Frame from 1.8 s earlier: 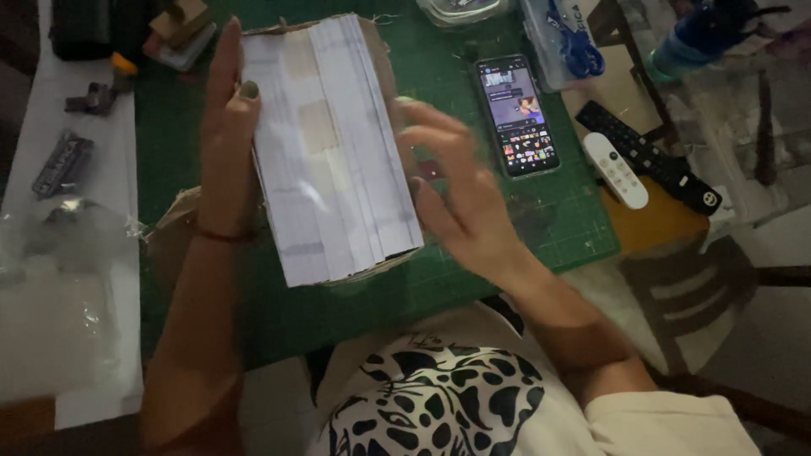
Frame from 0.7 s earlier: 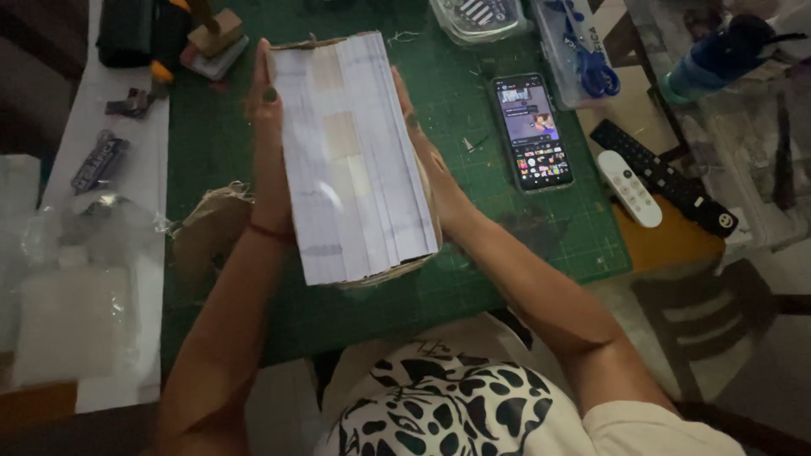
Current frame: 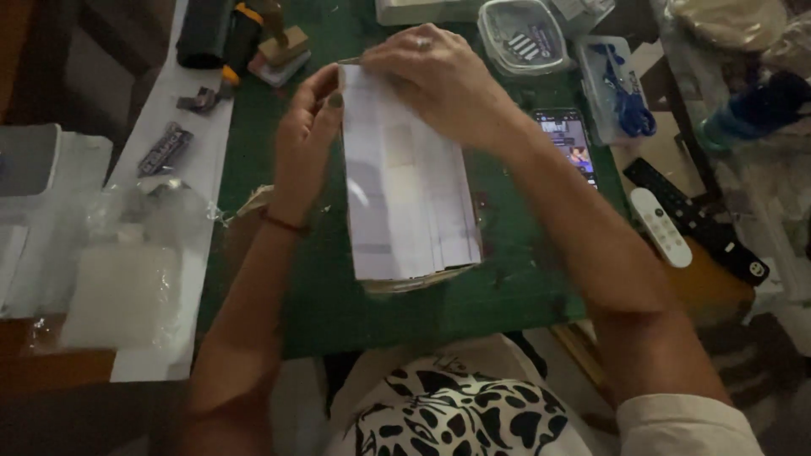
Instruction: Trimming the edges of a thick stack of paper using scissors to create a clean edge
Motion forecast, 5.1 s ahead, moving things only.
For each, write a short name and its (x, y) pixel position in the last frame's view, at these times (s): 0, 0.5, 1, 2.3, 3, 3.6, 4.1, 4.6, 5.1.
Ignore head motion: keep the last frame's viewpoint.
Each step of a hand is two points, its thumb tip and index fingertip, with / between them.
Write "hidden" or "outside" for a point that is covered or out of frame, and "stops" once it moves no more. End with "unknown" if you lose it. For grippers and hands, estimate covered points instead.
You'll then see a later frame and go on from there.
left hand: (340, 101)/(337, 66) (354, 91)/(343, 69) (331, 71)/(329, 89) (329, 87)/(325, 61) (379, 204)/(359, 135) (358, 232)/(342, 156) (333, 250)/(346, 213) (346, 253)/(360, 216) (365, 132)/(343, 51)
right hand: (392, 70)/(366, 57) (358, 48)/(360, 51) (355, 53)/(362, 58) (442, 56)/(438, 73) (486, 188)/(460, 167) (492, 239)/(484, 232) (484, 255)/(480, 238) (494, 255)/(486, 238) (494, 108)/(504, 45)

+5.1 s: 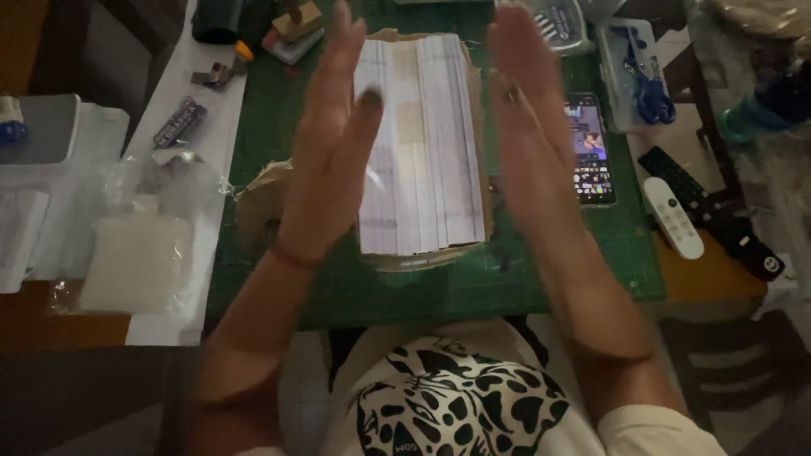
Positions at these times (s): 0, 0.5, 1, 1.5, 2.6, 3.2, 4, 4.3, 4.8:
left hand: (371, 112)/(352, 31) (353, 55)/(344, 18) (336, 64)/(342, 31) (347, 175)/(340, 119) (316, 218)/(321, 182) (133, 230)/(207, 137) (138, 306)/(171, 179) (101, 318)/(126, 191) (98, 321)/(122, 191)
right hand: (501, 91)/(514, 28) (494, 58)/(462, 37) (496, 46)/(455, 27) (496, 148)/(475, 103) (478, 262)/(471, 202) (506, 271)/(504, 209) (313, 208)/(295, 173) (279, 154)/(275, 177) (246, 174)/(249, 180)

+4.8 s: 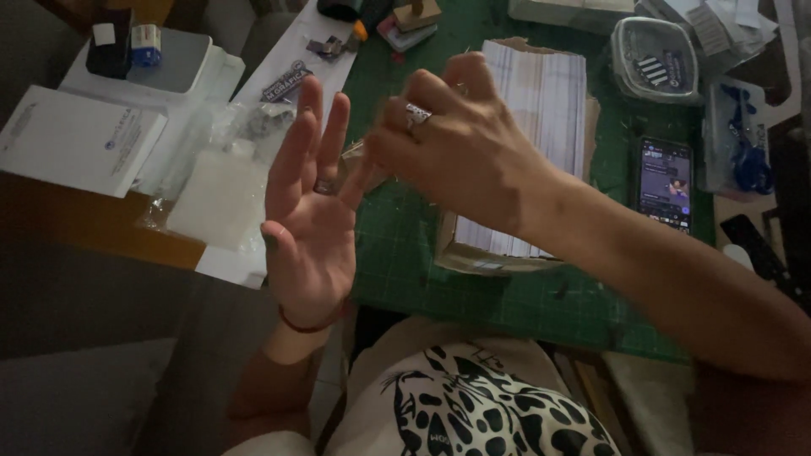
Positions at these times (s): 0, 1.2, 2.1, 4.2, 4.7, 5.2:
smartphone with lit screen: (664, 190) hidden hidden (671, 191) (653, 206) (653, 206)
left hand: (268, 231)/(308, 122) (254, 218)/(277, 175) (336, 169)/(331, 145) unknown
right hand: (376, 137)/(385, 143) (390, 125)/(392, 142) (380, 127)/(363, 142) (629, 228)/(707, 185) (607, 280)/(678, 229) (631, 271)/(722, 227)

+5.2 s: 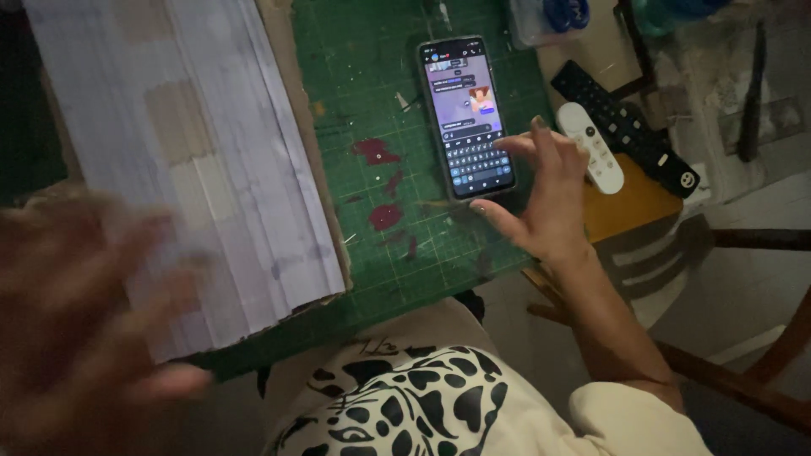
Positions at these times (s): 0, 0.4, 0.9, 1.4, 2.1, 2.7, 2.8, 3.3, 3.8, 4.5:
left hand: (203, 371)/(200, 272) (313, 315)/(268, 260) (315, 311)/(271, 265) (297, 317)/(271, 267) (295, 317)/(270, 268) (307, 315)/(266, 267) (329, 320)/(256, 255) (324, 310)/(255, 251) stops
right hand: (473, 201)/(537, 122) (474, 209)/(528, 130) (529, 164)/(574, 118) (488, 202)/(515, 144) (490, 187)/(534, 123) (494, 179)/(525, 121) (490, 179)/(525, 120) (516, 164)/(548, 111) (518, 170)/(532, 121) (506, 197)/(520, 138)

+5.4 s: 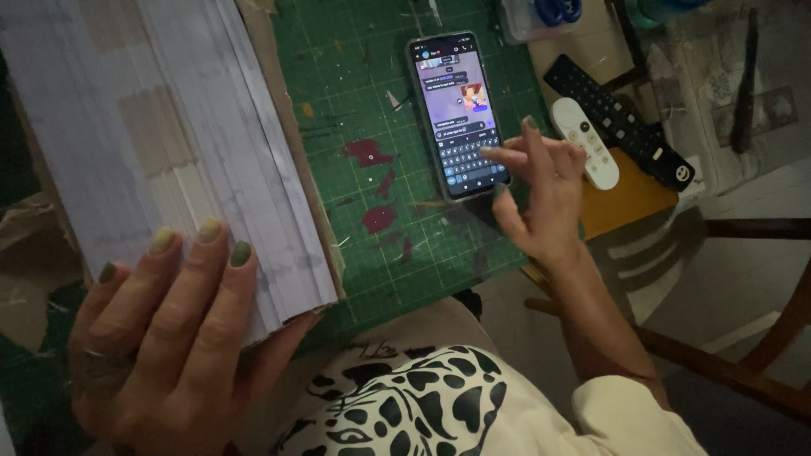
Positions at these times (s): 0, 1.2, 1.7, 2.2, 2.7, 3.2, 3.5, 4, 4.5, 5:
right hand: (499, 190)/(523, 124) (463, 210)/(515, 121) (471, 195)/(528, 116) (467, 201)/(498, 129) (505, 176)/(543, 103) (479, 189)/(524, 112) (478, 183)/(527, 112) (484, 173)/(535, 105) (479, 191)/(508, 123) (466, 213)/(463, 147)

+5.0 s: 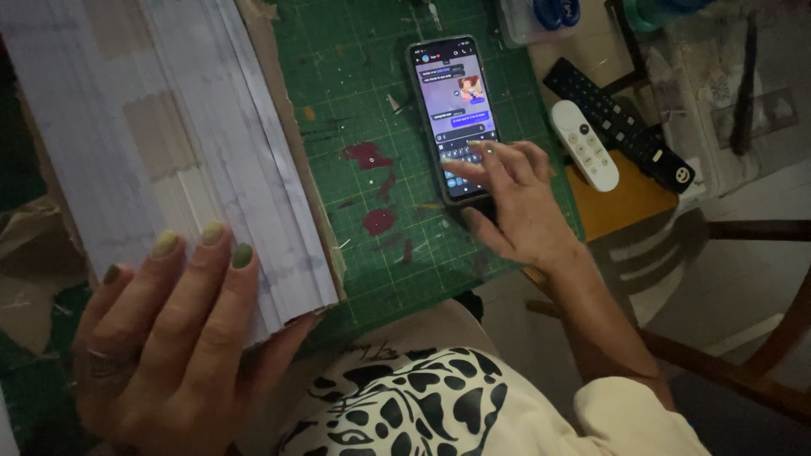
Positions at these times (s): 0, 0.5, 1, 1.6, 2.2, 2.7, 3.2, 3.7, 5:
right hand: (467, 213)/(464, 148) (523, 186)/(542, 125) (499, 184)/(529, 124) (490, 185)/(512, 117) (483, 176)/(529, 108) (490, 169)/(540, 107) (492, 168)/(536, 106) stops

